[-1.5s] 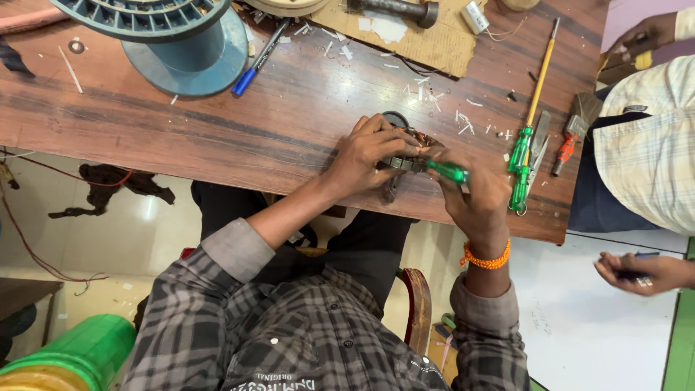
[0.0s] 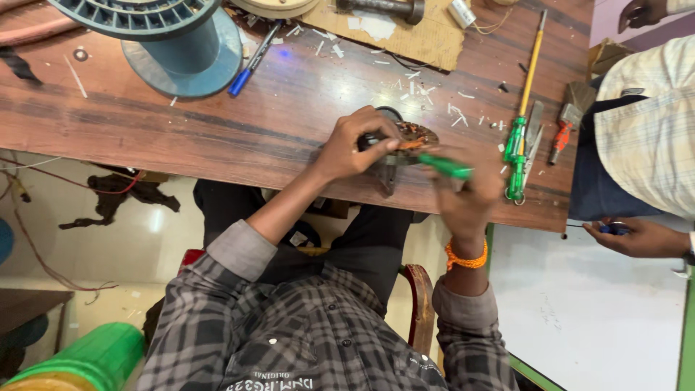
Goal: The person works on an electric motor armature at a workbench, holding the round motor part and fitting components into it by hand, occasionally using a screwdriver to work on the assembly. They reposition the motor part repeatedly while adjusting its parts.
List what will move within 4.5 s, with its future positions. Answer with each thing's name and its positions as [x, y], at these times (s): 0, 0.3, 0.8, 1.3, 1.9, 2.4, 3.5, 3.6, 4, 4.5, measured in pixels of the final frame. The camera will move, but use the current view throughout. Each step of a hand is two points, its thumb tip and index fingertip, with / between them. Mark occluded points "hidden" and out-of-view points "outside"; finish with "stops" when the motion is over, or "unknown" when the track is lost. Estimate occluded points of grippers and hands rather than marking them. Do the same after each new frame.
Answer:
short green-handled screwdriver: [437, 164] [509, 145] [474, 152] [469, 153] [469, 154] [471, 154] [506, 171] [511, 180] [476, 175] [463, 169]
left hand: [397, 142]/[393, 143] [405, 148]/[404, 139] [392, 154]/[395, 145] [389, 149]/[389, 142] [389, 157]/[388, 140] [384, 141]/[391, 133] [401, 132]/[403, 129] stops
right hand: [428, 163]/[433, 154] [504, 146]/[507, 138] [470, 150]/[474, 145] [463, 151]/[469, 145] [463, 151]/[468, 147] [466, 150]/[471, 147] [507, 176]/[507, 162] [506, 183]/[513, 165] [455, 173]/[473, 158] [451, 172]/[454, 156]

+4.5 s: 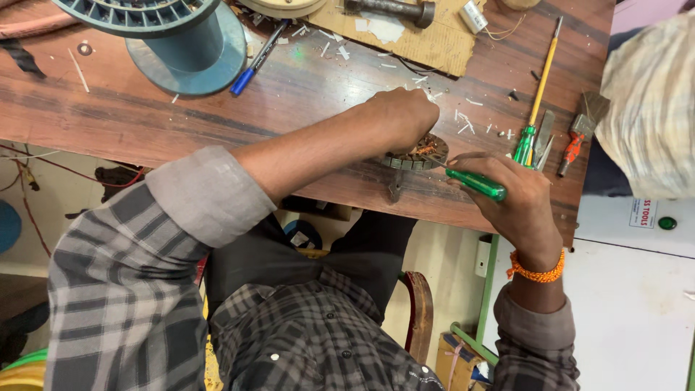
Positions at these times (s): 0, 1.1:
short green-handled screwdriver: [467, 179] [447, 174]
right hand: [454, 181]/[458, 165] [436, 172]/[436, 159]

